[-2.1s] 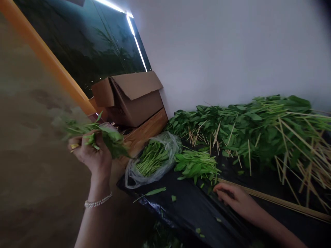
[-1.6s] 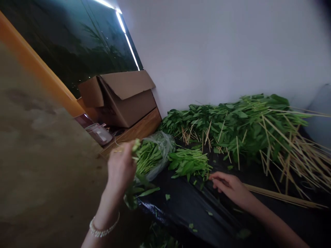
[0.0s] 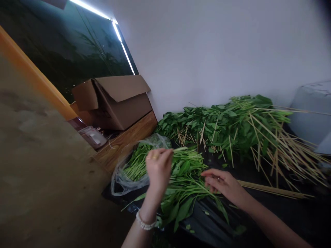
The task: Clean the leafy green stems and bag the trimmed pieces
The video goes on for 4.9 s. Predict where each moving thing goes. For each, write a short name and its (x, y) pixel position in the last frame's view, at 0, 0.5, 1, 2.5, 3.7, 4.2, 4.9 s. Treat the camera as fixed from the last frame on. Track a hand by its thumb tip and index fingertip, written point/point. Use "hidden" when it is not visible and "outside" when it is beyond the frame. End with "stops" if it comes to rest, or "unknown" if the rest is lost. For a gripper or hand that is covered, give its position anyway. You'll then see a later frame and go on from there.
single leafy green stem: hidden (203, 166) (193, 172) (191, 174) (197, 176) (195, 178) (192, 170)
left hand: (170, 155)/(171, 152) (206, 175)/(206, 164) outside outside/(171, 245) (194, 181)/(194, 180) (187, 181)/(190, 182) (168, 150)/(168, 152)
right hand: (205, 178)/(201, 176) (214, 167)/(209, 163) (211, 170)/(207, 169) (210, 173)/(207, 170) (211, 168)/(212, 172) (211, 171)/(210, 170) (212, 169)/(211, 170)

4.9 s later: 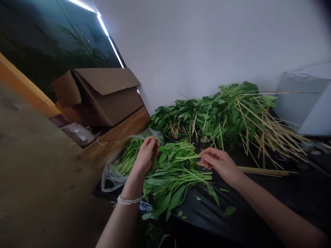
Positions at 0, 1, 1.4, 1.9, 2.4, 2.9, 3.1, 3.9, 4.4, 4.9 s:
single leafy green stem: (181, 158) (184, 162) (186, 167) hidden hidden hidden hidden hidden hidden hidden
left hand: (157, 140)/(157, 142) (168, 152)/(170, 158) (191, 166)/(188, 171) (128, 210)/(131, 206) (147, 168)/(152, 169) (172, 164)/(175, 164) (175, 168)/(180, 168) (149, 150)/(151, 152) (180, 161)/(179, 163) (178, 171)/(180, 174)
right hand: (201, 155)/(200, 157) (195, 163)/(195, 165) (194, 169)/(189, 167) (203, 180)/(204, 181) (202, 163)/(201, 165) (202, 158)/(200, 156) (201, 158)/(199, 157) (199, 162)/(196, 163) (197, 164)/(192, 166) (195, 169)/(191, 169)

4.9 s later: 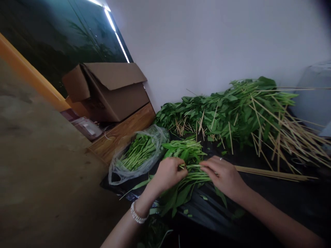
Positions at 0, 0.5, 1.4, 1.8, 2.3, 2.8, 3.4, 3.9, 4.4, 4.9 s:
bunch of leafy green stems: (181, 189) (181, 189) (181, 189) (181, 189) (176, 186) (177, 178) (184, 172) (183, 174) (172, 176) (184, 174)
handful of trimmed green leaves: hidden hidden hidden hidden hidden hidden hidden hidden (131, 165) (175, 170)
left hand: (184, 168)/(186, 171) (173, 145)/(176, 153) (182, 150)/(186, 157) (182, 173)/(183, 176) (156, 195)/(158, 199) (165, 166)/(168, 170) (180, 169)/(182, 168) (175, 171)/(177, 172) (129, 146)/(131, 147) (189, 168)/(188, 166)
right hand: (203, 167)/(198, 167) (203, 165)/(202, 168) (204, 166)/(197, 165) (202, 169)/(201, 169) (206, 179)/(205, 183) (204, 167)/(204, 169) (202, 168)/(202, 167) (204, 166)/(202, 168) (204, 164)/(202, 165) (205, 163)/(201, 163)

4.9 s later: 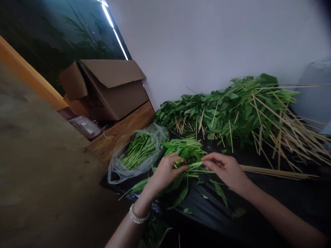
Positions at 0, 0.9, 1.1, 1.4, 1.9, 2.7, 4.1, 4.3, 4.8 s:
bunch of leafy green stems: (184, 174) (183, 171) (179, 171) (181, 176) (185, 181) (183, 180) (168, 181) stops
handful of trimmed green leaves: (175, 169) (170, 176) (159, 174) (165, 176) (170, 177) (177, 178) (142, 143) (149, 124) (183, 147)
left hand: (188, 167)/(188, 165) (180, 160)/(181, 163) (167, 153)/(169, 156) (185, 161)/(185, 160) (191, 173)/(196, 169) (190, 159)/(193, 164) (156, 112)/(155, 119) (182, 123)/(178, 122) (193, 136)/(193, 129)
right hand: (204, 162)/(201, 162) (204, 165)/(200, 167) (207, 161)/(203, 162) (204, 164)/(200, 164) (205, 168)/(199, 168) (208, 171)/(198, 170) (199, 180)/(198, 185) (201, 180)/(197, 184) (200, 180)/(192, 179)

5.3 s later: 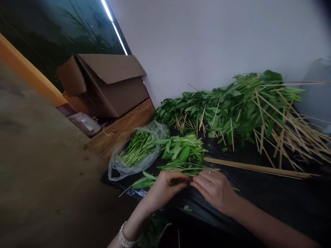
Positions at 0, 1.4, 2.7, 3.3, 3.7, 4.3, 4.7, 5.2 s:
bunch of leafy green stems: (173, 174) (185, 145) (181, 159) (181, 160) (187, 161) (184, 162) (187, 164) (186, 167)
left hand: (186, 184)/(191, 184) (162, 149)/(163, 142) (174, 154)/(176, 155) (166, 147)/(166, 142) (182, 159)/(184, 157) (153, 143)/(158, 146) (183, 161)/(185, 156) (167, 152)/(171, 155)
right hand: (194, 180)/(196, 185) (212, 154)/(208, 154) (203, 163)/(201, 164) (205, 162)/(202, 165) (204, 163)/(201, 162) (207, 161)/(202, 160) (206, 163)/(200, 161) (205, 163)/(202, 165)

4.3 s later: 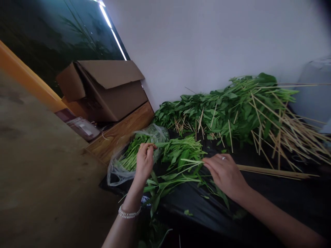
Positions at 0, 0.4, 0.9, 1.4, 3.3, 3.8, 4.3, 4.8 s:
bunch of leafy green stems: (184, 165) (187, 167) (186, 170) (185, 170) (166, 187) (172, 160) (180, 161) (183, 164)
left hand: (152, 146)/(158, 149) (182, 164)/(185, 159) (167, 155)/(171, 158) (177, 156)/(182, 155) (147, 219)/(153, 216) (146, 161)/(148, 163) (168, 160)/(171, 158) (170, 163)/(173, 163)
right hand: (207, 164)/(202, 163) (206, 165)/(200, 163) (205, 166)/(201, 168) (205, 166)/(200, 165) (199, 180)/(199, 184) (207, 162)/(206, 164) (207, 163)/(206, 165) (204, 166)/(201, 167)

